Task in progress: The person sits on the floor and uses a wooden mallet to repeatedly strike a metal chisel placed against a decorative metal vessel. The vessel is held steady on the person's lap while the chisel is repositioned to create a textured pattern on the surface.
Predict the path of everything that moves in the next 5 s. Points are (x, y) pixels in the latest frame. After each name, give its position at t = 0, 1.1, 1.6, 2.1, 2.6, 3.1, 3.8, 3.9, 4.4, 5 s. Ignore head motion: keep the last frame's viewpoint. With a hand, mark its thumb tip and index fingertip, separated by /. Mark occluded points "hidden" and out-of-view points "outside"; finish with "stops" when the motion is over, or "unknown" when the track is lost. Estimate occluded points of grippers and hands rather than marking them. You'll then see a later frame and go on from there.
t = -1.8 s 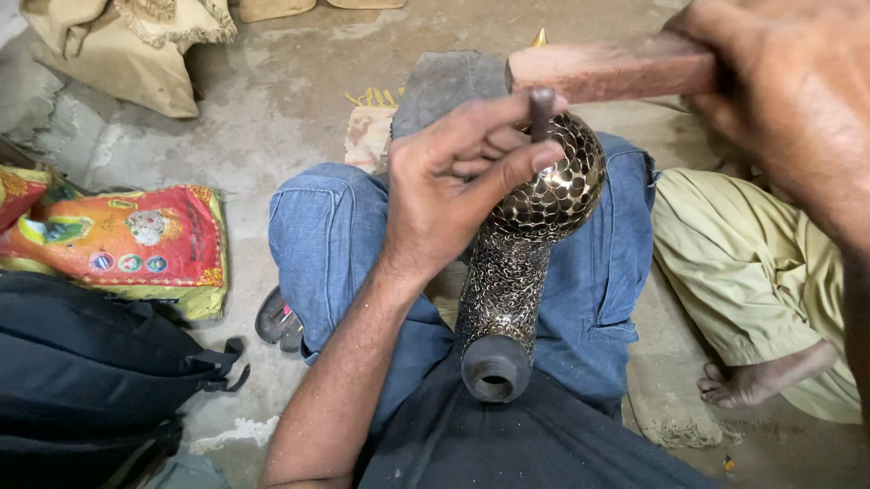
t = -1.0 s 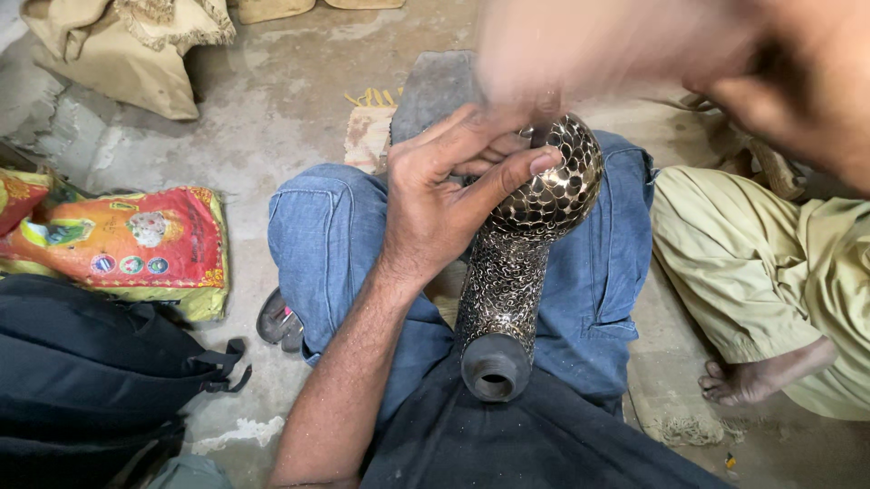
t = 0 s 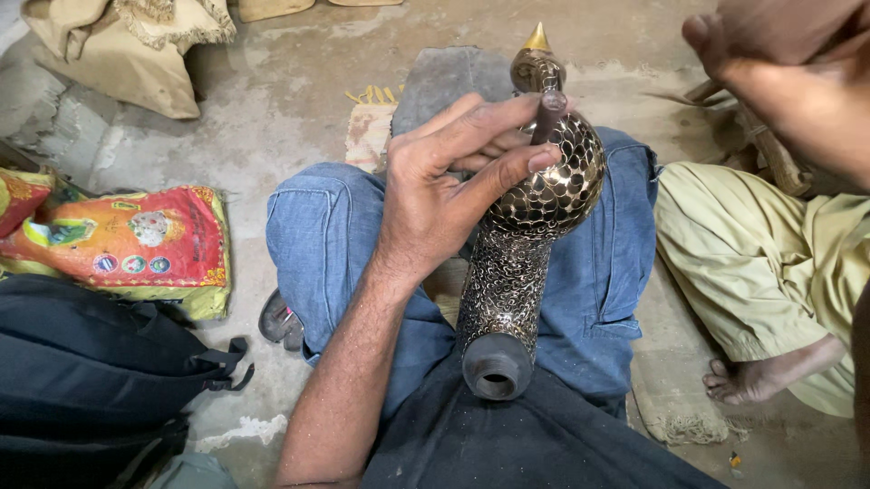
wooden block mallet: (788, 24) (796, 36) (720, 17) (846, 6) (805, 26) (652, 64) (790, 50) (643, 99) (747, 51) (630, 92)
metal chisel: (546, 120) (554, 121) (554, 119) (546, 114) (548, 116) (543, 130) (553, 134) (551, 136) (543, 144) (477, 134)
left hand: (544, 158)/(540, 101) (548, 155)/(549, 90) (543, 156)/(541, 95) (543, 153)/(542, 98) (540, 155)/(539, 100) (544, 161)/(546, 126) (531, 164)/(539, 115) (531, 165)/(544, 131) (530, 171)/(541, 123) (466, 157)/(467, 129)
right hand: (699, 80)/(687, 45) (710, 65)/(716, 53) (743, 36)/(731, 49) (729, 65)/(726, 61) (727, 116)/(721, 63) (715, 105)/(701, 60) (708, 93)/(717, 49) (709, 93)/(717, 51) (696, 101)/(703, 48) (657, 121)/(697, 70)

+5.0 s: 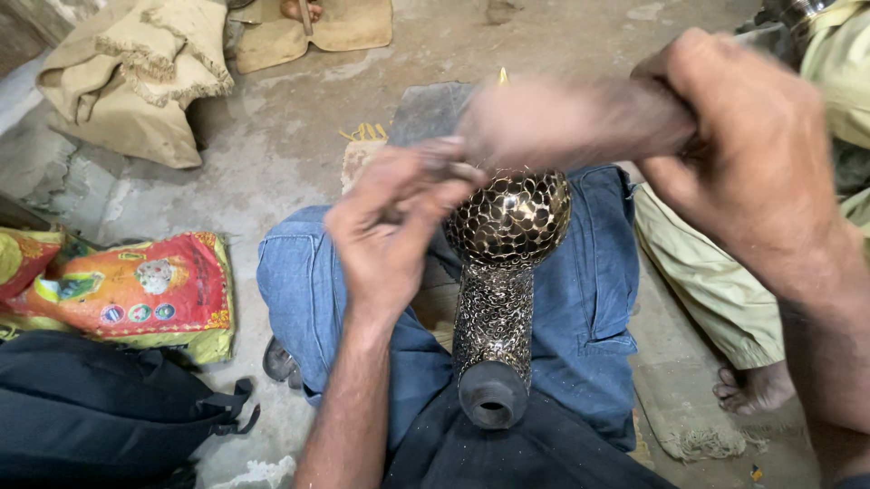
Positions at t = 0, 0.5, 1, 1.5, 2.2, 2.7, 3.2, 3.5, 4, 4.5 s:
wooden block mallet: (598, 120) (589, 187) (544, 159) (540, 176) (550, 130) (557, 113) (602, 39) (556, 132) (557, 122) (599, 50)
metal chisel: (455, 170) (391, 168) (364, 135) (471, 184) (465, 176) (472, 193) (475, 193) (475, 204) (477, 201) (477, 194)
engraved bird-shaped metal vessel: (503, 255) (501, 265) (468, 244) (479, 273) (489, 273) stops
left hand: (447, 192)/(446, 166) (398, 166)/(398, 149) (369, 147)/(367, 127) (485, 207)/(467, 178) (484, 205)/(462, 184) (488, 212)/(460, 189) (489, 213)/(464, 186) (488, 212)/(467, 197) (490, 215)/(467, 194) (489, 216)/(469, 188)
right hand: (628, 144)/(657, 96) (555, 262)/(543, 181) (509, 244)/(501, 151) (522, 243)/(520, 169) (594, 163)/(583, 101) (600, 119)/(612, 71) (597, 110)/(611, 62) (623, 135)/(622, 93) (609, 119)/(615, 72) (589, 117)/(606, 76)

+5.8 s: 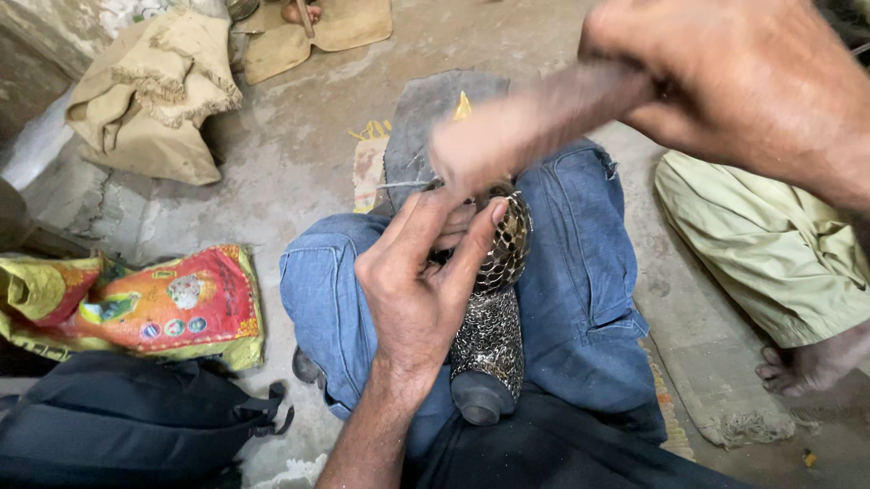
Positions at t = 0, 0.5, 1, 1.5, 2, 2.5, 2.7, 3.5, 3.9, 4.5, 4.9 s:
wooden block mallet: (560, 115) (600, 37) (547, 130) (549, 128) (544, 117) (573, 54) (549, 119) (525, 59) (503, 79) (522, 92) (501, 84)
metal chisel: (478, 201) (476, 186) (477, 199) (476, 201) (411, 168) (475, 164) (478, 173) (445, 179) (454, 192) stops
left hand: (493, 213)/(468, 190) (489, 211)/(467, 183) (490, 211)/(472, 185) (489, 215)/(470, 186) (437, 192)/(414, 155) (488, 192)/(468, 158) (489, 196)/(468, 171) (473, 198)/(449, 173) (475, 199)/(447, 187) (477, 200)/(450, 191) (475, 201)/(445, 194)
right hand: (612, 106)/(612, 56) (588, 105)/(615, 77) (605, 137)/(609, 92) (604, 115)/(606, 72) (579, 132)/(596, 107) (593, 96)/(611, 49) (596, 146)/(590, 97) (593, 64)/outside (570, 52)/(528, 5) (605, 38)/outside (587, 60)/(569, 18)

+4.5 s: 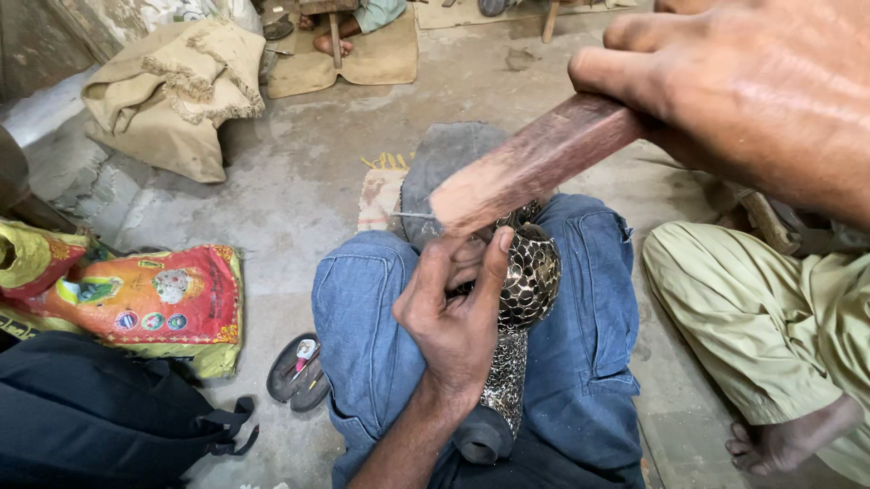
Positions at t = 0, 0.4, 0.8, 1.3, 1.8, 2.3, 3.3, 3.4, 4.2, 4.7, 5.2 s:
wooden block mallet: (557, 152) (539, 142) (544, 91) (560, 170) (564, 163) (563, 136) (564, 166) (572, 82) (541, 111) (565, 168) (656, 69)
metal chisel: (485, 234) (482, 231) (483, 232) (491, 240) (491, 240) (490, 232) (501, 234) (500, 226) (499, 226) (504, 236) (499, 230)
right hand: (636, 121)/(606, 80) (619, 136)/(610, 99) (646, 152)/(639, 99) (640, 143)/(618, 105) (634, 143)/(597, 103) (670, 146)/(637, 95) (636, 159)/(605, 112) (639, 136)/(619, 94) (633, 150)/(598, 116) (637, 160)/(599, 116) (622, 129)/(634, 97)

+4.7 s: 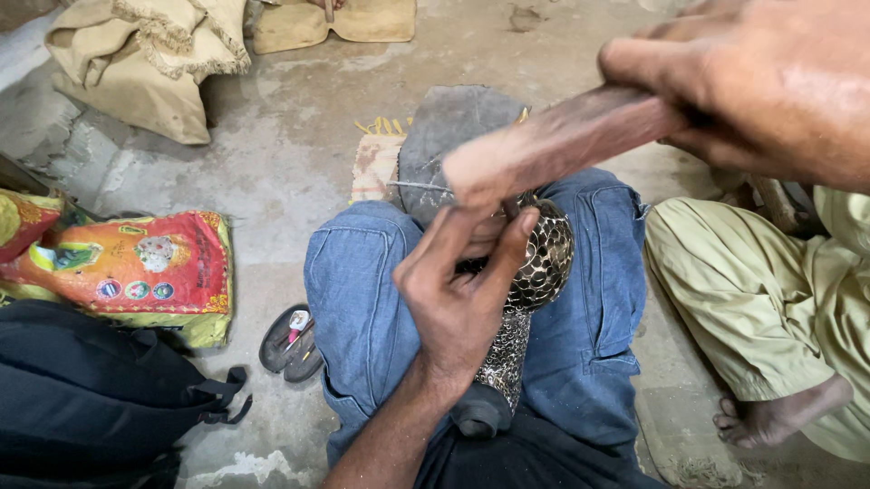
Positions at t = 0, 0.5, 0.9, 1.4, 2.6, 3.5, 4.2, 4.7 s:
wooden block mallet: (578, 136) (685, 27) (582, 143) (578, 130) (595, 41) (597, 50) (585, 136) (614, 54)
right hand: (656, 129)/(619, 79) (642, 94)/(658, 59) (654, 131)/(625, 77) (663, 129)/(635, 75) (647, 128)/(623, 80) (632, 88)/(622, 53) (669, 136)/(647, 98) (623, 137)/(610, 70)

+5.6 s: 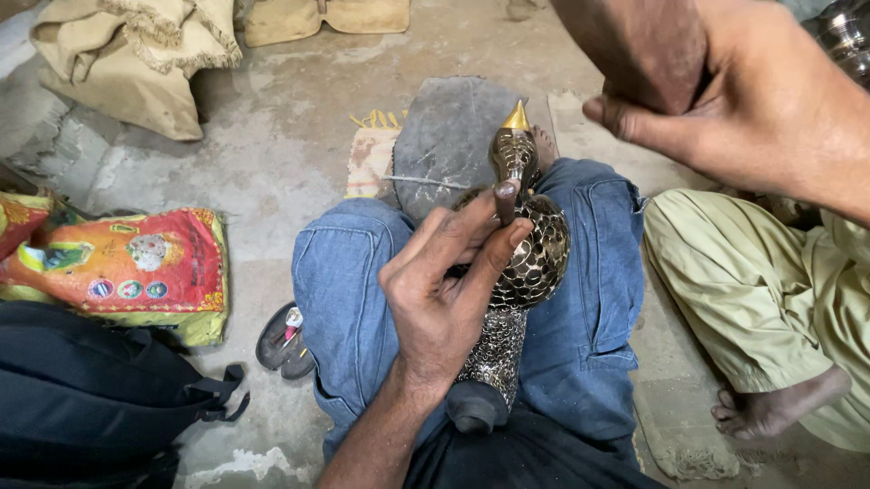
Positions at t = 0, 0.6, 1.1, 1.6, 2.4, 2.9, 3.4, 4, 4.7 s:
wooden block mallet: (639, 43) (586, 134) (630, 59) (628, 61) (591, 144) (615, 109) (624, 69) (589, 163) (592, 105)
metal chisel: (506, 204) (506, 212) (510, 202) (513, 201) (512, 221) (518, 204) (520, 209) (501, 196) (513, 185)
left hand: (516, 235)/(495, 192) (517, 236)/(502, 197) (514, 235)/(497, 192) (513, 234)/(498, 190) (516, 233)/(514, 200) (516, 236)/(508, 191) (515, 243)/(509, 197) (514, 221)/(495, 180) (516, 227)/(522, 190)
right hand: (594, 119)/(600, 61) (646, 135)/(640, 89) (644, 128)/(640, 67) (627, 158)/(637, 120) (664, 136)/(656, 92) (640, 115)/(641, 71) (634, 151)/(612, 86) (618, 203)/(629, 164) (655, 134)/(640, 75)

